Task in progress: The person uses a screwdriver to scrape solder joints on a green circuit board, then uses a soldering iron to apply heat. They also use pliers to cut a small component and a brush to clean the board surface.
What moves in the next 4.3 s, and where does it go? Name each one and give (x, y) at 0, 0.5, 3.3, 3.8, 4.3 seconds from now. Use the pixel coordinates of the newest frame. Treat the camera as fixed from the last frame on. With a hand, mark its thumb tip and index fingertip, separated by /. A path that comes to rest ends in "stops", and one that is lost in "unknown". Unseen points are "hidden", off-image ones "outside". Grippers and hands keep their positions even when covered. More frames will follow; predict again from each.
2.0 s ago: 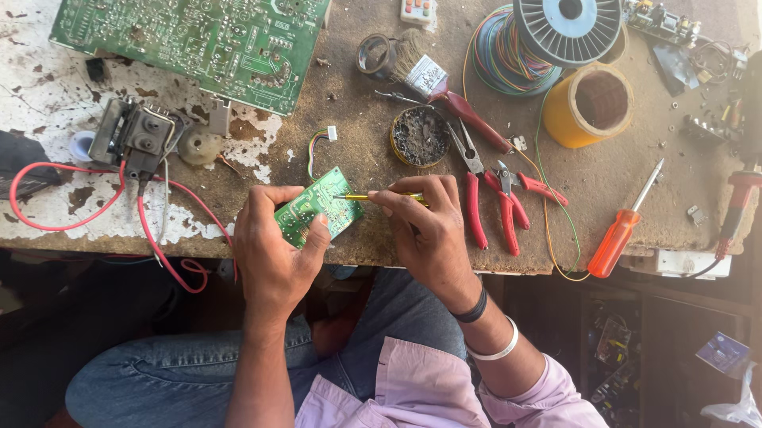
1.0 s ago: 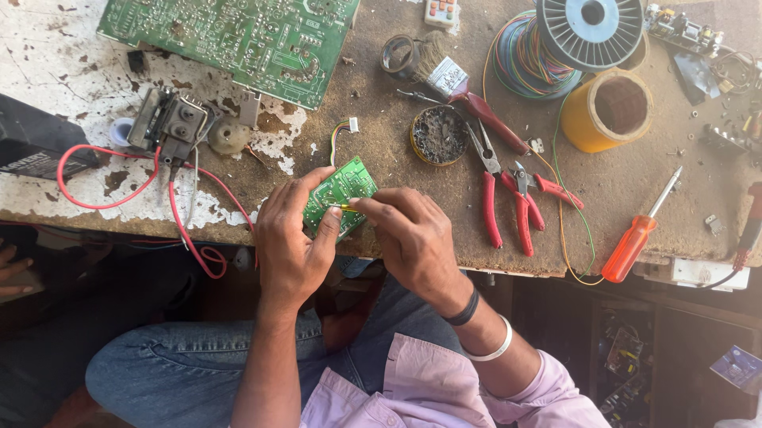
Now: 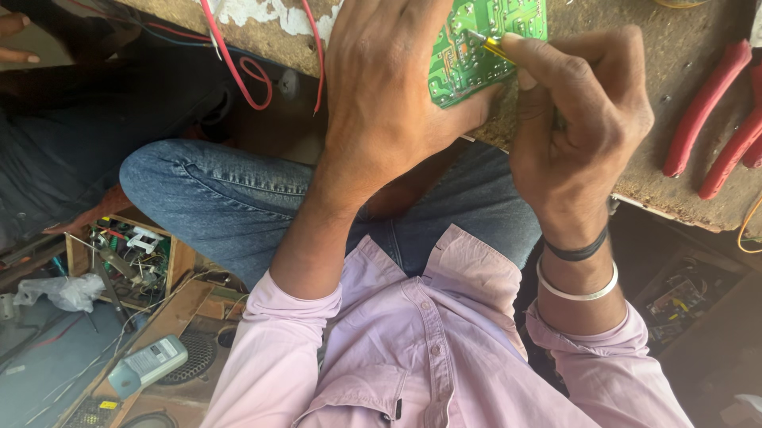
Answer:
yellow tester screwdriver: (498, 49) (495, 42) (615, 86) (609, 89) (603, 98)
right hand: (535, 71)/(515, 49) (532, 69)/(513, 48) (611, 96)/(645, 85) (616, 104)/(638, 98) (607, 110)/(630, 109)

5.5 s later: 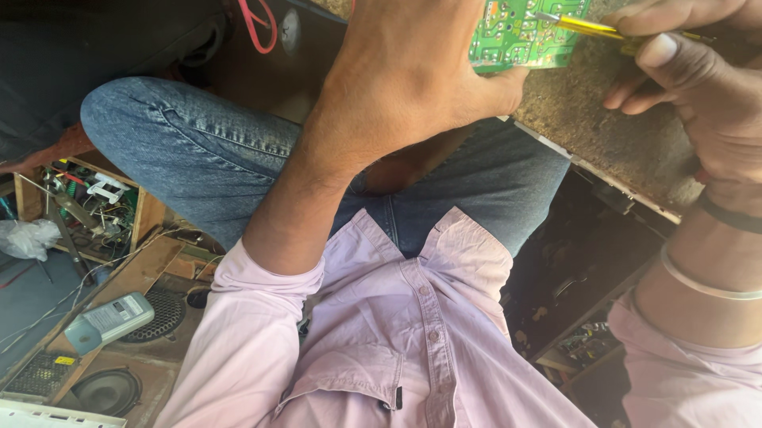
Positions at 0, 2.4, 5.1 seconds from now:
yellow tester screwdriver: (629, 40) (564, 35) (536, 49)
left hand: (514, 65)/(498, 11) (527, 88)/(497, 15) unknown
right hand: (652, 47)/(646, 41) (603, 64)/(566, 43) (572, 106)/(554, 85)

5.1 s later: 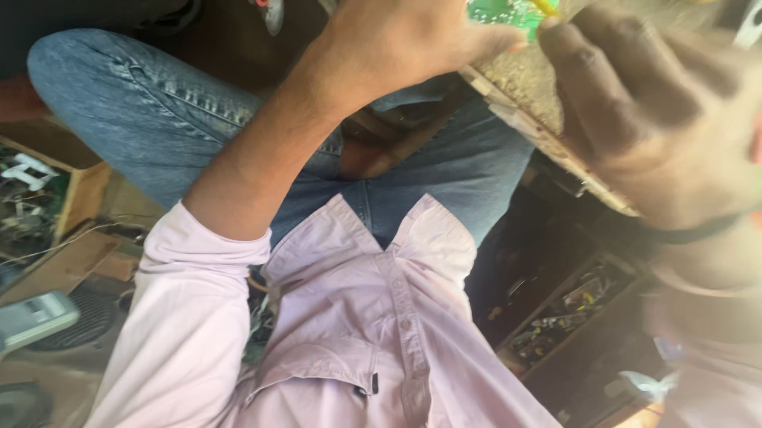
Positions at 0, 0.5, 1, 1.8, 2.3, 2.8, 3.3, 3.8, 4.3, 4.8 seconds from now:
small green circuit board: hidden hidden hidden (469, 6) outside outside outside outside outside outside
yellow tester screwdriver: (547, 8) outside outside (641, 26) outside (620, 22) (620, 69) (633, 41) (583, 63) (565, 89)
right hand: (573, 64)/(561, 41) (723, 29)/outside (688, 20)/outside (620, 25)/outside (622, 28)/outside (631, 14)/outside (586, 29)/(632, 24) (571, 3)/(585, 2) (517, 25)/(536, 20) (506, 44)/(523, 40)

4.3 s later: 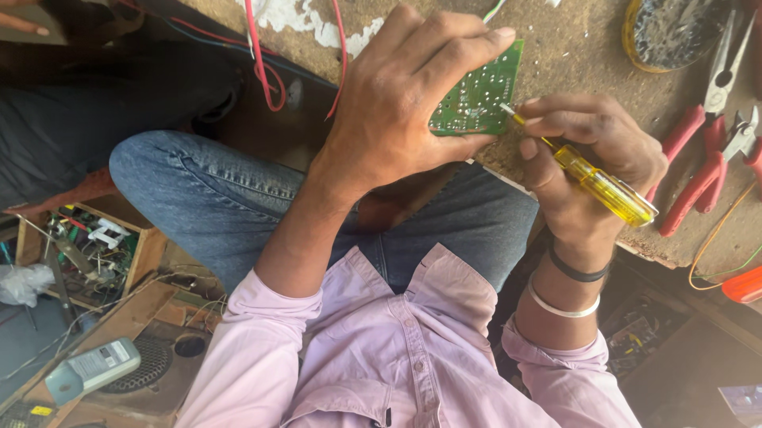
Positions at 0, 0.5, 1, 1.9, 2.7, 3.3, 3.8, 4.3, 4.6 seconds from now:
small green circuit board: (474, 90) (480, 92) (488, 70) (494, 71) (495, 73) (496, 78) stops
yellow tester screwdriver: (580, 168) (566, 185) (553, 180) (549, 176) (541, 182) (542, 185) (556, 188) (567, 179) (554, 184)
left hand: (487, 133)/(506, 34) (479, 135)/(508, 40) (496, 109)/(498, 13) (505, 103)/(488, 23) (504, 108)/(485, 29) (510, 106)/(484, 35) stops
right hand: (519, 133)/(536, 129) (512, 144)/(526, 142) (518, 126)/(529, 133) (525, 129)/(530, 128) (527, 130)/(534, 136) (527, 133)/(536, 136) (536, 144)/(538, 144) (538, 129)/(540, 133) (538, 129)/(538, 132)

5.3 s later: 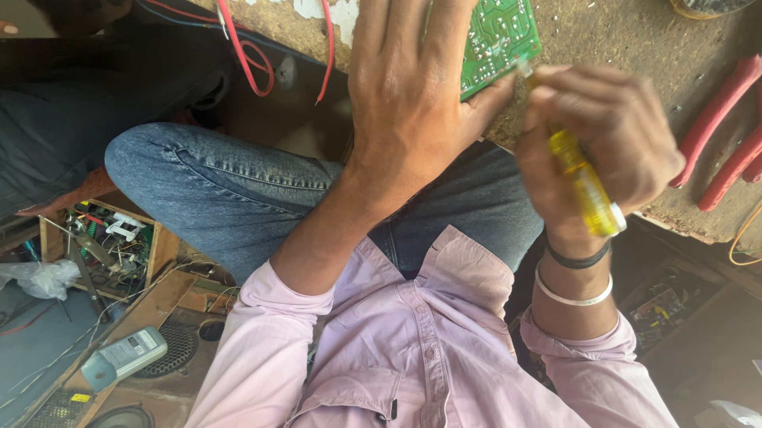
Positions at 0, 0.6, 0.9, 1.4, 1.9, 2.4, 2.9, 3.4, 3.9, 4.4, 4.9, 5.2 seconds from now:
small green circuit board: (493, 38) (490, 27) stops
yellow tester screwdriver: (567, 149) (544, 149) (554, 142) (564, 137) (567, 135) (559, 138) (553, 142) stops
left hand: (514, 67)/outside (498, 63)/outside (499, 63)/outside (497, 70)/outside (497, 70)/outside (501, 70)/outside (501, 70)/outside (504, 71)/outside stops
right hand: (535, 94)/(540, 94) (519, 100)/(526, 104) (519, 97)/(528, 104) (522, 89)/(533, 96) (525, 90)/(535, 94) (521, 95)/(533, 98) (518, 92)/(531, 97) (517, 93)/(531, 100) (519, 98)/(528, 100) (517, 92)/(524, 93) (523, 89)/(527, 94) (517, 93)/(528, 97)

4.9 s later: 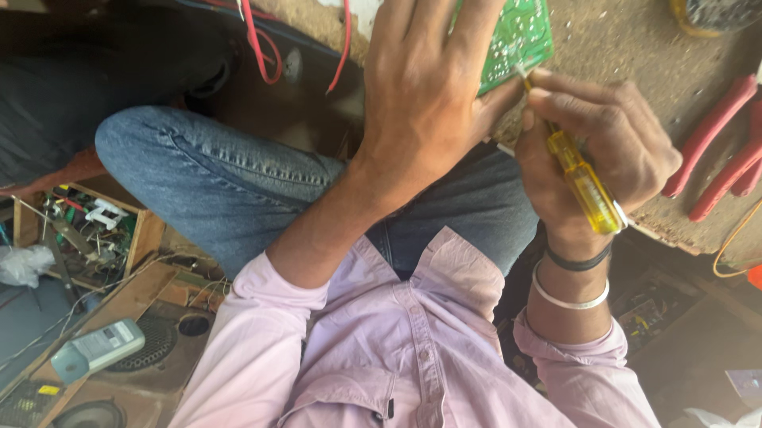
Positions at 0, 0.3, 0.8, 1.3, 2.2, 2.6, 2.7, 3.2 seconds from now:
small green circuit board: (511, 36) (508, 34) (513, 34) (512, 37) (501, 20) (501, 26) stops
yellow tester screwdriver: (564, 150) (561, 151) (565, 148) (564, 149) (561, 149) (558, 150) (556, 143) (548, 143)
right hand: (533, 100)/(539, 106) (528, 104)/(539, 108) (534, 104)/(538, 103) (533, 101)/(538, 103) (520, 99)/(532, 102) (519, 104)/(529, 103) (517, 105)/(525, 100) (510, 100)/(520, 96)

